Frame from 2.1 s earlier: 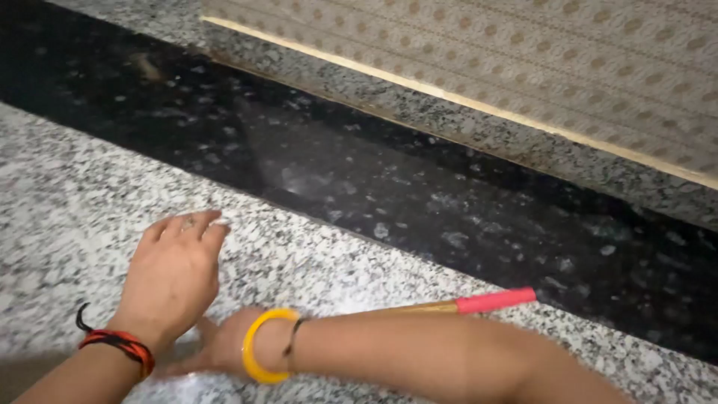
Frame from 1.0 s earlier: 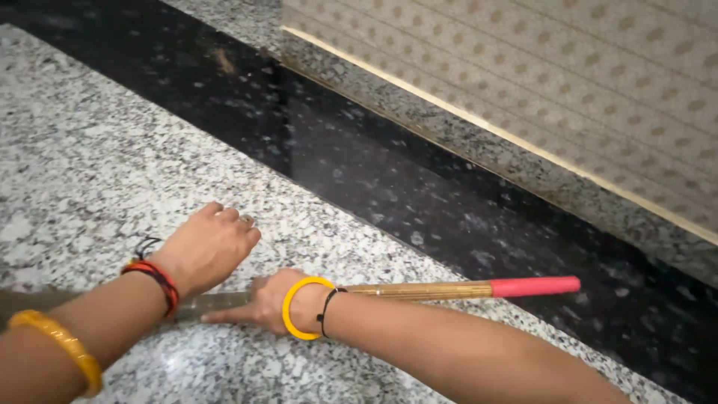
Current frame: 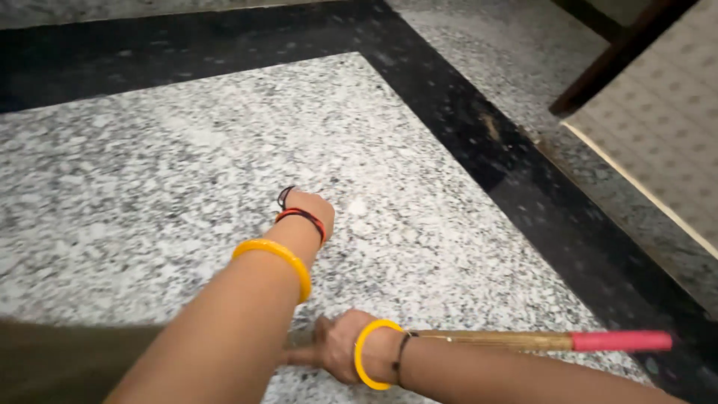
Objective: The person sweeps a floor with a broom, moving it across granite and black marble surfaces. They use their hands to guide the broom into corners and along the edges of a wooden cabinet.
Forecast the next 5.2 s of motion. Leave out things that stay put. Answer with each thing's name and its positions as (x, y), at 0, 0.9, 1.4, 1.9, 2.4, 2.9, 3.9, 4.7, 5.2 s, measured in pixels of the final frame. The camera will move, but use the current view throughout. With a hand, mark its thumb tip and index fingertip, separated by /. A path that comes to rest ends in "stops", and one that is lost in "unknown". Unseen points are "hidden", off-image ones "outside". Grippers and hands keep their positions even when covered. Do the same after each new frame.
grass broom with pink-tipped handle: (294, 340) (274, 312) outside (22, 279) (185, 224) (288, 216) (336, 178) (286, 165) (236, 235)
left hand: (321, 221)/(320, 221) (270, 210)/(270, 212) outside (62, 252)/(65, 219) (107, 278)/(126, 258) (101, 227)/(119, 206) (140, 255)/(156, 233) (140, 240)/(166, 200) (142, 233)/(173, 195)
right hand: (324, 355)/(272, 355) (322, 331)/(273, 320) (36, 325)/outside (92, 307)/(52, 298) (242, 250)/(199, 233) (322, 255)/(299, 224) (356, 221)/(339, 180) (302, 198)/(292, 168) (273, 264)/(242, 245)

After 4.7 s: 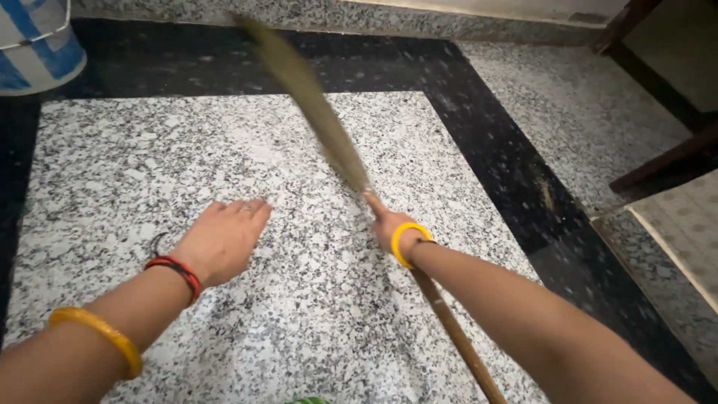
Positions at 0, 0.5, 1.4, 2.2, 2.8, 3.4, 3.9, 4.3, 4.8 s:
grass broom with pink-tipped handle: (365, 190) (312, 247) (404, 232) (341, 231) (315, 275) (365, 210) (344, 253) (87, 272) (37, 224)
left hand: (235, 235)/(263, 204) (238, 229)/(268, 200) (242, 240)/(270, 208) (229, 251)/(246, 244) (243, 233)/(263, 206) (243, 240)/(259, 213) (224, 232)/(248, 195) (106, 194)/(122, 167) (29, 206)/(6, 178)
right hand: (374, 224)/(369, 193) (340, 283)/(315, 258) (417, 277)/(414, 238) (397, 273)/(343, 243) (356, 298)/(315, 291) (386, 247)/(365, 213) (373, 291)/(354, 257) (109, 312)/(88, 264) (64, 284)/(38, 227)

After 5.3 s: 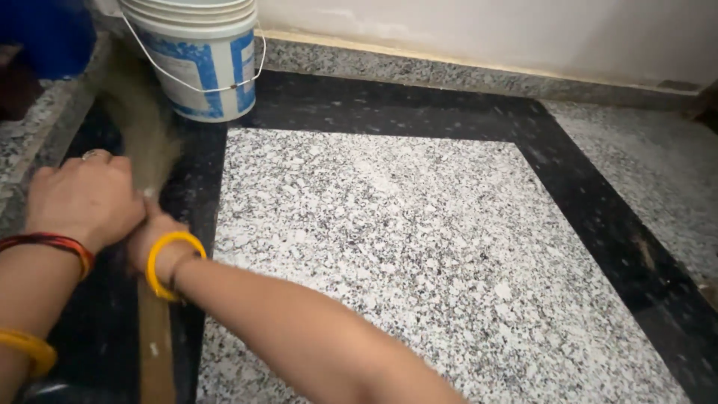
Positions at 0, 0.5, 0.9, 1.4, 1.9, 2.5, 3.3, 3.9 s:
grass broom with pink-tipped handle: (149, 191) (164, 197) (188, 225) (438, 257) (338, 218) (457, 208) (515, 236) (478, 362)
left hand: (132, 190)/(118, 176) (144, 192)/(131, 182) (202, 197)/(201, 189) (372, 223)/(376, 214) (336, 208)/(337, 196) (389, 229)/(410, 208) (393, 237)/(416, 220) (471, 322)/(494, 298)
right hand: (128, 258)/(143, 193) (143, 241)/(155, 196) (177, 267)/(180, 259) (461, 294)/(444, 263) (347, 242)/(334, 223) (452, 240)/(453, 215) (523, 273)/(512, 242) (525, 401)/(501, 383)

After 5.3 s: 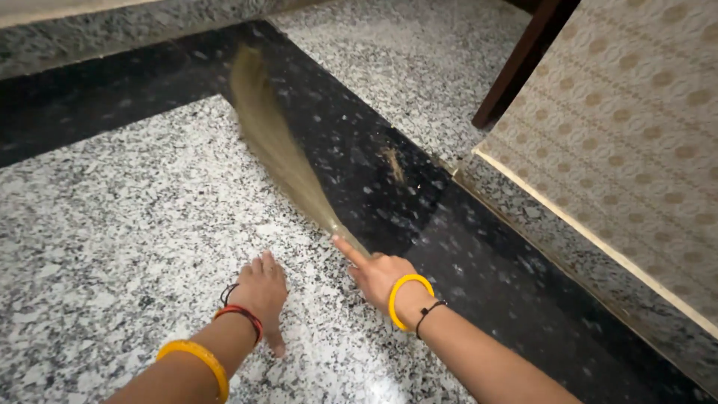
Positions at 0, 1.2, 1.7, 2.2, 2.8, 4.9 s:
grass broom with pink-tipped handle: (335, 229) (328, 236) (434, 308) (468, 276) (481, 321) (453, 253)
left hand: (276, 358)/(274, 262) (313, 324)/(331, 259) (347, 329)/(375, 303) (441, 283)/(480, 254) (432, 315)/(457, 277) (342, 244)/(355, 216)
right hand: (352, 273)/(335, 237) (346, 291)/(332, 244) (463, 355)/(441, 317) (484, 331)/(473, 289) (491, 366)/(495, 329) (464, 281)/(462, 252)

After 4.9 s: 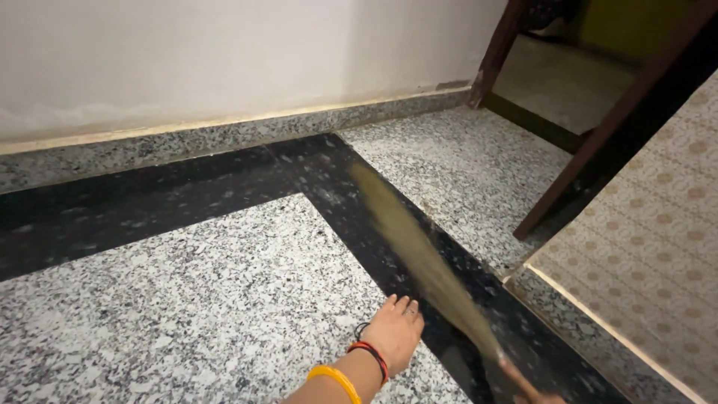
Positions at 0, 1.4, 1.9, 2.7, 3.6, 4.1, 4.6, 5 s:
grass broom with pink-tipped handle: (498, 356) (390, 350) (271, 382) outside (332, 344) (195, 349) (340, 258) (309, 330)
left hand: (407, 342)/(416, 315) (322, 308)/(335, 287) (318, 320)/(323, 309) (302, 343)/(305, 336) (314, 368)/(340, 323) (176, 347)/(181, 337) (296, 329)/(312, 309) (307, 311)/(331, 284)
right hand: (512, 388)/(507, 355) outside/(393, 363) outside/(274, 381) outside (360, 391)/(360, 334) (297, 384)/(242, 369) (382, 335)/(371, 302) outside/(360, 400)

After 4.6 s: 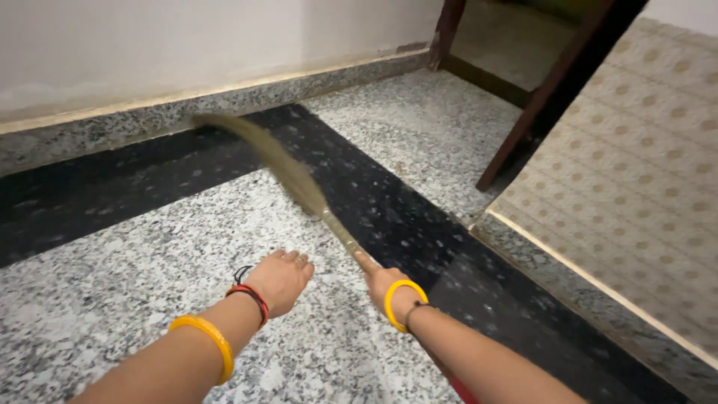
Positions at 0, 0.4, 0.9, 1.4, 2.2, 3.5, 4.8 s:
grass broom with pink-tipped handle: (326, 214) (304, 279) (278, 228) (336, 236) (419, 244) (372, 182) (397, 193)
left hand: (290, 281)/(303, 263) (300, 264)/(321, 238) (283, 272)/(291, 253) (299, 262)/(318, 242) (328, 268)/(347, 250) (317, 257)/(331, 232) (323, 260)/(344, 241)
right hand: (370, 280)/(358, 253) (385, 360)/(355, 334) (331, 300)/(314, 273) (401, 344)/(384, 308) (464, 323)/(452, 290) (393, 264)/(388, 231) (419, 281)/(414, 247)

